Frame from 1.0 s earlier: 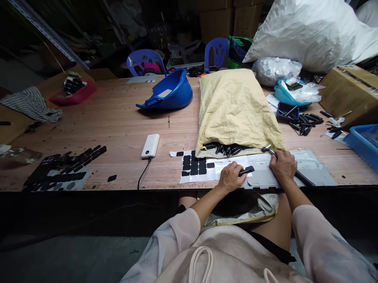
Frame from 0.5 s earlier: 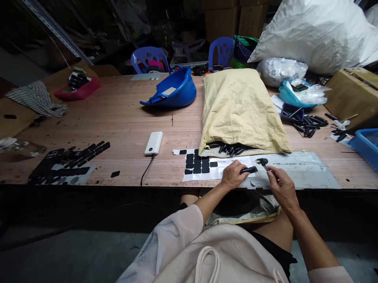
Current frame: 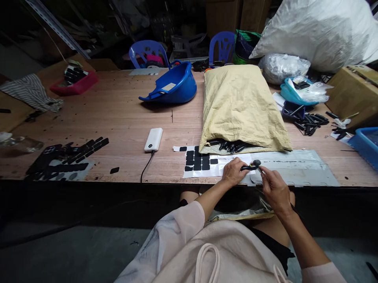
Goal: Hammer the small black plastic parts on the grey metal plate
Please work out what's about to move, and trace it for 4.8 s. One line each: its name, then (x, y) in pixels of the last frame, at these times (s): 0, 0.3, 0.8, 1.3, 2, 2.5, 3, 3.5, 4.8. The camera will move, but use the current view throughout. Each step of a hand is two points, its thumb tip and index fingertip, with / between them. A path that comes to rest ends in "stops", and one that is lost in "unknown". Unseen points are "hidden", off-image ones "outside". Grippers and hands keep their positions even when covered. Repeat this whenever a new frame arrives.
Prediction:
small hammer with black handle: (272, 186) (271, 184) (296, 168) (293, 168) (293, 168) (293, 168) (293, 168) (292, 168) (273, 185)
small black plastic part: hidden hidden hidden hidden hidden hidden (239, 161) (249, 167) (249, 168)
left hand: (248, 170)/(248, 166) (248, 170)/(247, 163) (248, 171)/(247, 166) (249, 175)/(249, 171) (237, 194)/(239, 193) (214, 145)/(214, 143) (239, 163)/(238, 160) (248, 170)/(247, 166) (248, 170)/(247, 167)
right hand: (264, 174)/(260, 166) (261, 174)/(257, 165) (281, 155)/(280, 151) (280, 155)/(280, 152) (279, 155)/(281, 152) (279, 155)/(280, 152) (279, 155)/(280, 152) (279, 155)/(280, 153) (264, 174)/(261, 165)

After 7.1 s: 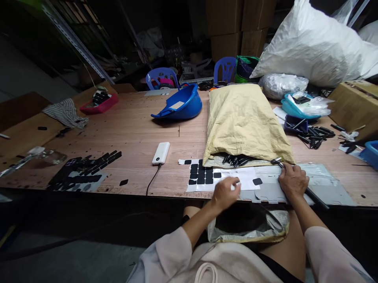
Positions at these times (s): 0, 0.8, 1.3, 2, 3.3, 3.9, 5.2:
small hammer with black handle: (298, 182) (300, 183) (299, 182) (280, 202) (295, 179) stops
small black plastic part: hidden (233, 169) (253, 182) (252, 182) (254, 181) hidden hidden
left hand: (238, 185)/(239, 182) (232, 172)/(231, 169) (252, 185)/(251, 181) (252, 185)/(251, 181) (253, 186)/(252, 182) (229, 224)/(228, 223) (252, 186)/(252, 183)
right hand: (283, 169)/(284, 165) (284, 167)/(285, 164) (283, 169)/(284, 164) (270, 189)/(265, 180) (279, 168)/(279, 164) stops

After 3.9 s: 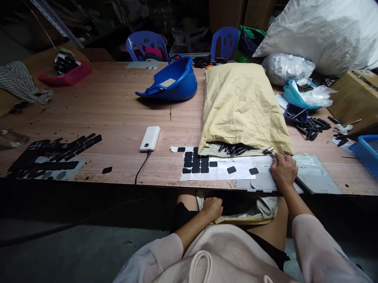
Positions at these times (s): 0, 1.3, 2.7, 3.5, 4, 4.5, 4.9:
small hammer with black handle: (288, 171) (287, 171) (278, 190) (292, 169) stops
small black plastic part: hidden (250, 172) (249, 172) (238, 212) hidden hidden hidden
small black plastic part: hidden hidden hidden hidden hidden (227, 150) (248, 173)
left hand: (222, 208)/(221, 208) (247, 175)/(247, 172) (248, 175)/(248, 171) (237, 212)/(239, 207) (236, 170)/(237, 167) (228, 152)/(227, 152) (244, 177)/(244, 174)
right hand: (274, 158)/(275, 154) (274, 159)/(274, 155) (265, 175)/(261, 166) (279, 155)/(279, 152) stops

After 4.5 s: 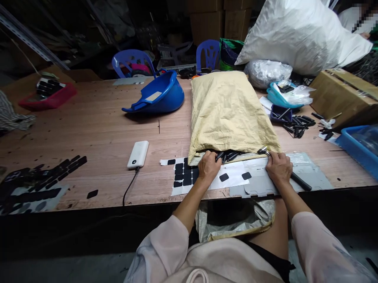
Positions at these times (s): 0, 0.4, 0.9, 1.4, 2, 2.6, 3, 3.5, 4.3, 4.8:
small hammer with black handle: (283, 168) (284, 168) (285, 171) (269, 196) (272, 197) (283, 180) (286, 173) stops
small black plastic part: (219, 156) (242, 178) (242, 177) (240, 176) (241, 177) (242, 177) (243, 176) (228, 216) hidden hidden
left hand: (219, 159)/(218, 159) (238, 183)/(238, 180) (239, 180)/(239, 177) (239, 179)/(240, 176) (240, 180)/(240, 176) (240, 179)/(240, 176) (240, 179)/(240, 176) (226, 224)/(227, 216) (231, 155)/(229, 155) (241, 182)/(239, 179)
right hand: (269, 157)/(269, 153) (269, 156)/(269, 153) (271, 159)/(270, 154) (257, 183)/(252, 175) (257, 183)/(252, 174) (267, 166)/(264, 159) (271, 161)/(271, 156) stops

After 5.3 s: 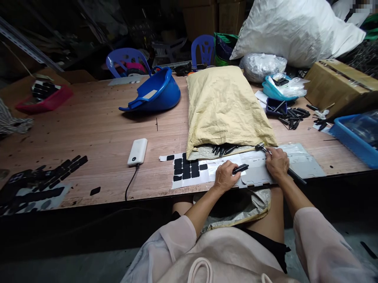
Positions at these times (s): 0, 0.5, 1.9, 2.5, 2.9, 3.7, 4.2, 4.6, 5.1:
small hammer with black handle: (281, 164) (268, 183) (280, 164) (280, 165) (280, 164) (280, 163) (272, 175) (265, 187) (262, 190)
left hand: (238, 172)/(239, 169) (239, 171)/(239, 168) (240, 172)/(239, 169) (223, 213)/(223, 207) (232, 156)/(232, 155) (238, 174)/(237, 170) stops
right hand: (268, 152)/(266, 148) (255, 172)/(250, 163) (266, 152)/(266, 148) (266, 153)/(267, 148) (266, 152)/(266, 148) (266, 153)/(266, 148) (261, 164)/(258, 158) (254, 175)/(250, 165) (249, 177)/(243, 168)

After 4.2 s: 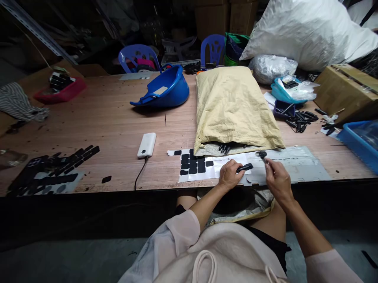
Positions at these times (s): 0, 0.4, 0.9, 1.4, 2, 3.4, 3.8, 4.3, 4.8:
small hammer with black handle: (277, 176) (269, 186) (267, 190) (288, 167) (285, 167) (285, 167) (286, 167) (272, 183) (268, 182)
small black plastic part: (244, 168) (244, 168) (242, 168) (245, 168) (249, 188) hidden hidden hidden hidden
left hand: (243, 171)/(243, 168) (243, 171)/(243, 168) (243, 170)/(243, 168) (243, 171)/(243, 168) (245, 191)/(246, 186) (242, 172)/(242, 170) stops
right hand: (267, 164)/(264, 158) (260, 174)/(255, 164) (254, 176)/(248, 167) (275, 154)/(274, 149) (273, 154)/(272, 150) (272, 156)/(272, 151) (273, 155)/(273, 150) (260, 170)/(255, 163) (256, 171)/(251, 162)

